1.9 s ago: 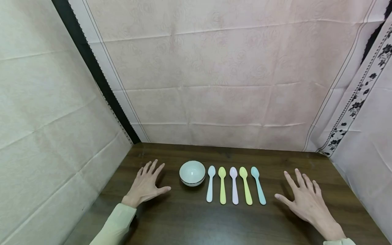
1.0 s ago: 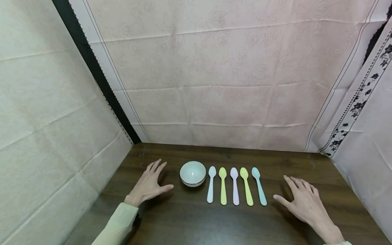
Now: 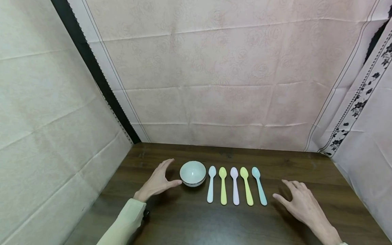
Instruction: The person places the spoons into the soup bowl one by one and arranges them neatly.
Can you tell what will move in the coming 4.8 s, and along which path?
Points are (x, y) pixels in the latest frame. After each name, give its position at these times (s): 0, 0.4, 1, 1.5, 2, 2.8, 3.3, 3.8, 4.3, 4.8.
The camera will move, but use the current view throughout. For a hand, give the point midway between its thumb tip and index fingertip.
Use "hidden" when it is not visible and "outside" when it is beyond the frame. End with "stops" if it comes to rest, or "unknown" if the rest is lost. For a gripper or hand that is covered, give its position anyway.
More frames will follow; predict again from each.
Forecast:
left hand: (176, 170) (181, 171) (187, 172) stops
right hand: (277, 188) (276, 189) (273, 191) (269, 195) (268, 196) (265, 197) (264, 197) (263, 198) stops

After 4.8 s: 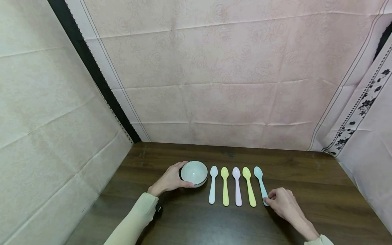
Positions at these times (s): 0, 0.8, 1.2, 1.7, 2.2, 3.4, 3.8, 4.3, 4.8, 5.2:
light teal plastic spoon: (262, 186) (262, 186) (260, 185) (261, 185) (262, 184) (258, 181) (254, 178) (244, 175) (238, 172) (234, 171)
right hand: (264, 200) (264, 201) (263, 200) (265, 199) (266, 197) (265, 190) (263, 187) (255, 181) (250, 178) (247, 176)

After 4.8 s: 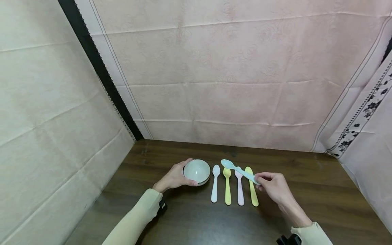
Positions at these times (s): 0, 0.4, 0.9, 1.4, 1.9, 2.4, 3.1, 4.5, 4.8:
light teal plastic spoon: (241, 171) (237, 171) (232, 171) (225, 171) (221, 169) (217, 169) (211, 169) (207, 169) (207, 169)
right hand: (253, 177) (249, 176) (245, 174) (238, 172) (233, 170) (228, 169) (223, 168) (216, 165) (216, 164)

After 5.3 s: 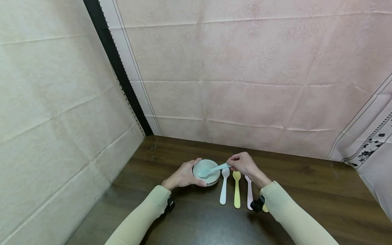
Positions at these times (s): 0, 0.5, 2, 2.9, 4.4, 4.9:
right hand: (226, 164) (223, 161) (224, 159) (237, 164) (254, 172) (256, 175)

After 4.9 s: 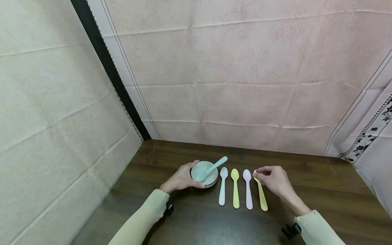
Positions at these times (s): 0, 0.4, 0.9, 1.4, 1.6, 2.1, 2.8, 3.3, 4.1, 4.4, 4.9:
right hand: (253, 174) (256, 178) (258, 181) (258, 185) (258, 187) (258, 190) (260, 195) (260, 199) stops

